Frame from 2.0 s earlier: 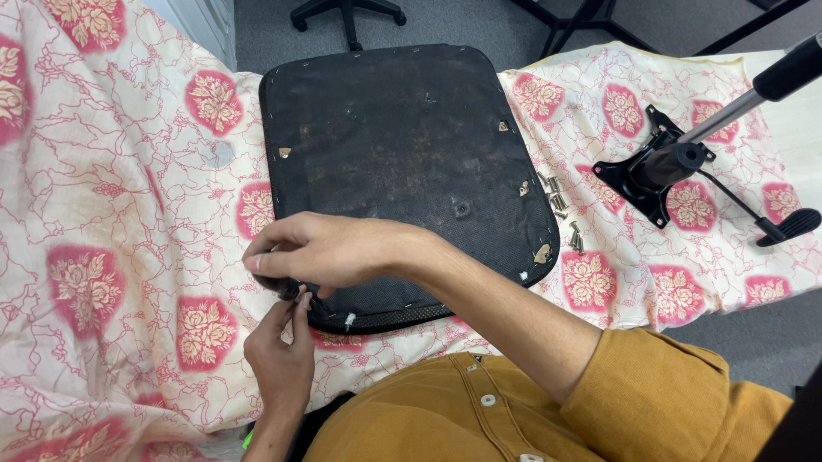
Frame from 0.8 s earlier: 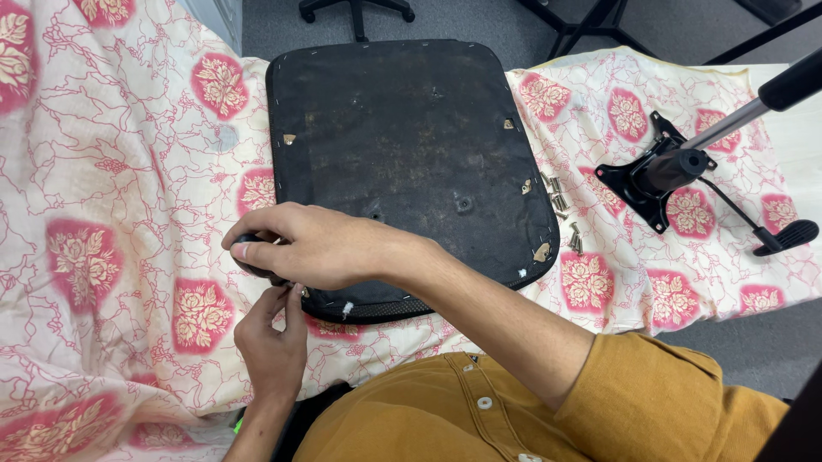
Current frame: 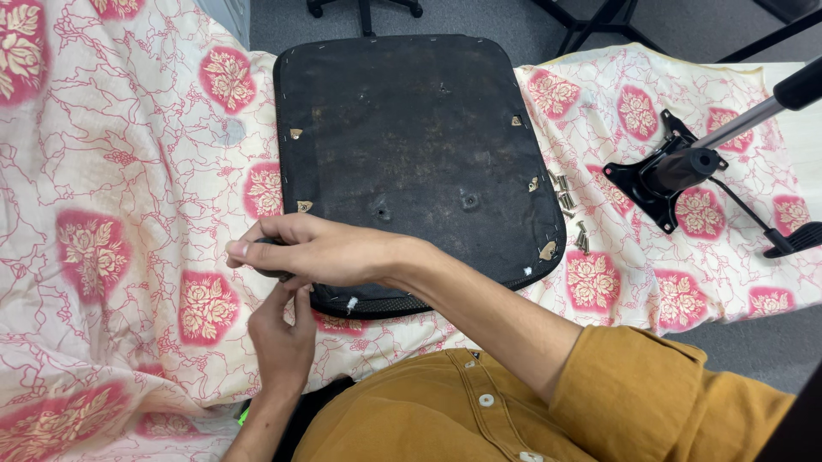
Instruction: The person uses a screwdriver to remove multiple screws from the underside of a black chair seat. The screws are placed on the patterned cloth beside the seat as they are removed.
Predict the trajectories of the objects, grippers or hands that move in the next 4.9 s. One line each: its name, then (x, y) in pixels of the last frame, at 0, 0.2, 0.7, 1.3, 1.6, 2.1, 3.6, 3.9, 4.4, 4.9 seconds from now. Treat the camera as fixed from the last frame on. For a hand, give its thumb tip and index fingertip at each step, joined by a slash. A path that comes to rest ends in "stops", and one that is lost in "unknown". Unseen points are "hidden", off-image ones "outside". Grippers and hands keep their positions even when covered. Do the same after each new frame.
black-handled screwdriver: (272, 269) (278, 266) (255, 289) (269, 258) (270, 264) (277, 270) (267, 266) (265, 268) (266, 260) (264, 252)
left hand: (303, 286)/(307, 278) (302, 288)/(304, 286) (305, 290)/(299, 283) (306, 290)/(302, 282) (315, 299)/(304, 293) (310, 296)/(307, 293) (305, 292)/(294, 276) (302, 289)/(289, 275) (304, 294)/(293, 291) (299, 295)/(290, 290)
right hand: (239, 251)/(244, 268) (240, 236)/(224, 242) (232, 281)/(235, 282) (242, 267)/(264, 261) (254, 280)/(273, 278) (261, 288)/(287, 278) (246, 278)/(241, 278) (241, 288)/(250, 275) (247, 276)/(256, 266) (251, 264)/(254, 262)

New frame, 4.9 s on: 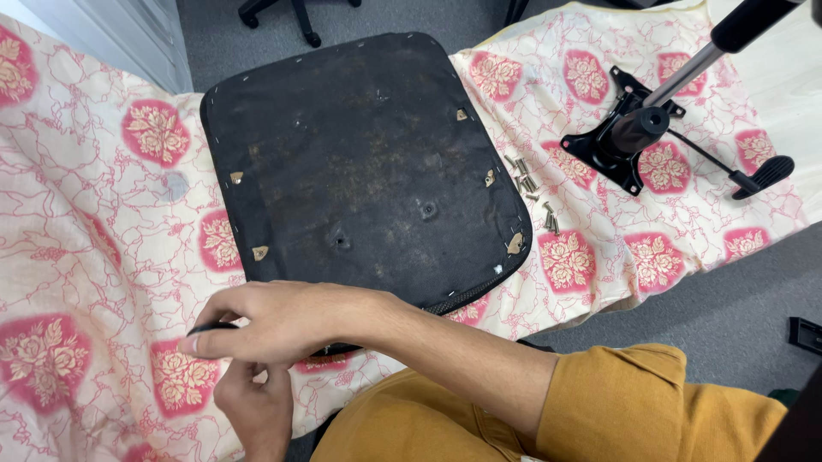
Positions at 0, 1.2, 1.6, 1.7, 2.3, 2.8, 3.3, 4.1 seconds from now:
black-handled screwdriver: (218, 327) (213, 326) (227, 326) (235, 325) (241, 335) (216, 350) (200, 337) (215, 364)
left hand: (274, 350)/(265, 347) (274, 339)/(271, 329) (278, 339)/(275, 331) (280, 339)/(278, 334) (281, 340)/(279, 335) (279, 352)/(281, 347) (277, 348)/(274, 338) (274, 359)/(265, 341)
right hand: (201, 350)/(212, 336) (191, 352)/(207, 316) (199, 319)/(200, 299) (201, 313)/(202, 285) (196, 324)/(212, 307) (173, 388)/(185, 372) (175, 364)/(189, 339) (161, 405)/(189, 369)

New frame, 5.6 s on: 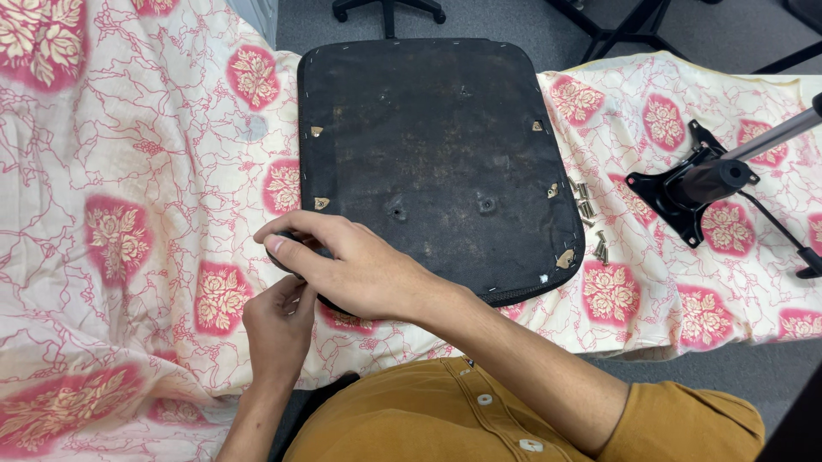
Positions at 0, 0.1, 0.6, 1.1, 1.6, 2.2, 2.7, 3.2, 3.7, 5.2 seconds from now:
black-handled screwdriver: (285, 258) (302, 248) (295, 241) (282, 242) (286, 240) (292, 231) (292, 252) (288, 256) (288, 254) (301, 221)
right hand: (272, 247)/(269, 240) (264, 254)/(269, 234) (269, 257)/(273, 232) (277, 251)/(261, 238) (276, 252)/(262, 240) (271, 237)/(261, 224) (275, 239)/(261, 223) (275, 228)/(269, 229) (270, 238)/(266, 235) (280, 224)/(314, 214)

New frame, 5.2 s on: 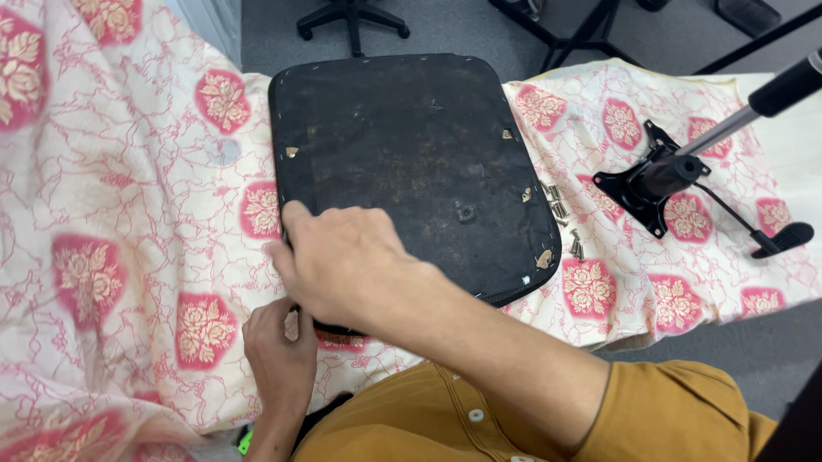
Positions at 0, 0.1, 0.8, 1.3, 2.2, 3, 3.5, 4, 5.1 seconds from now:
black-handled screwdriver: (286, 240) (284, 243) (268, 259) (256, 270) (275, 243) (292, 232) (265, 249) hidden hidden
left hand: (307, 307)/(297, 298) (310, 312)/(298, 303) (320, 305)/(277, 284) (305, 307)/(294, 297) (309, 303)/(306, 292) (310, 303)/(302, 293) (310, 305)/(301, 295) (315, 315)/(303, 310) (308, 306)/(300, 302)
right hand: (265, 245)/(299, 232) (259, 250)/(295, 243) (252, 300)/(267, 278) (228, 294)/(239, 264) (243, 246)/(252, 236) (271, 236)/(311, 248) (229, 254)/(271, 265) (262, 289)/(280, 288) (277, 271)/(285, 278)

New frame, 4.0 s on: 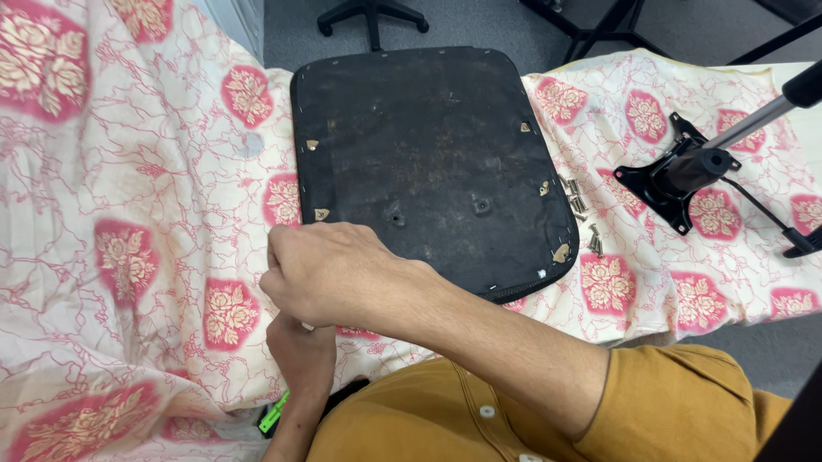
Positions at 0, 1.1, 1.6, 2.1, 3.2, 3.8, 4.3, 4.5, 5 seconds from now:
black-handled screwdriver: hidden hidden (266, 255) (274, 244) (295, 238) (274, 248) (273, 257) (288, 258) (275, 264)
left hand: (329, 306)/(317, 302) (322, 297)/(314, 294) (317, 303)/(319, 302) (324, 305)/(317, 305) (316, 296)/(312, 287) (323, 300)/(322, 297) (322, 289)/(321, 287) (328, 292)/(325, 289) (320, 297)/(315, 279)
right hand: (280, 277)/(296, 277) (294, 260)/(301, 268) (237, 270)/(270, 278) (259, 266)/(304, 279) (272, 241)/(290, 244) (253, 256)/(251, 254) (258, 229)/(243, 239) (283, 232)/(283, 255) (260, 244)/(278, 249)

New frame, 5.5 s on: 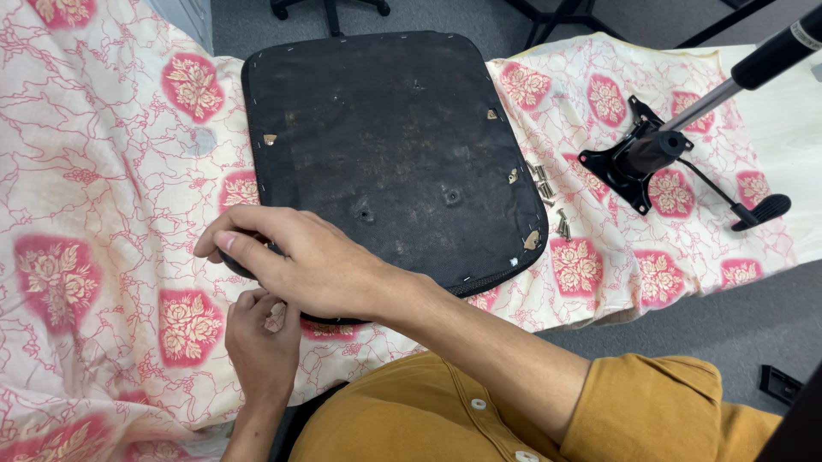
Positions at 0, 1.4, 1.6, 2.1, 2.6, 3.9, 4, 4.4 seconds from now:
black-handled screwdriver: (240, 263) (222, 260) (239, 254) (231, 271) (256, 254) hidden hidden hidden
left hand: (295, 300)/(285, 296) (291, 301)/(279, 285) (287, 292)/(280, 280) (288, 293)/(283, 289) (290, 296)/(286, 283) (294, 322)/(284, 326) (293, 320)/(284, 322) (283, 303)/(276, 299)
right hand: (219, 239)/(202, 249) (203, 238)/(204, 241) (215, 220)/(201, 239) (211, 245)/(231, 278) (231, 210)/(253, 227) (275, 321)/(271, 297) (267, 318)/(257, 295) (188, 288)/(232, 282)

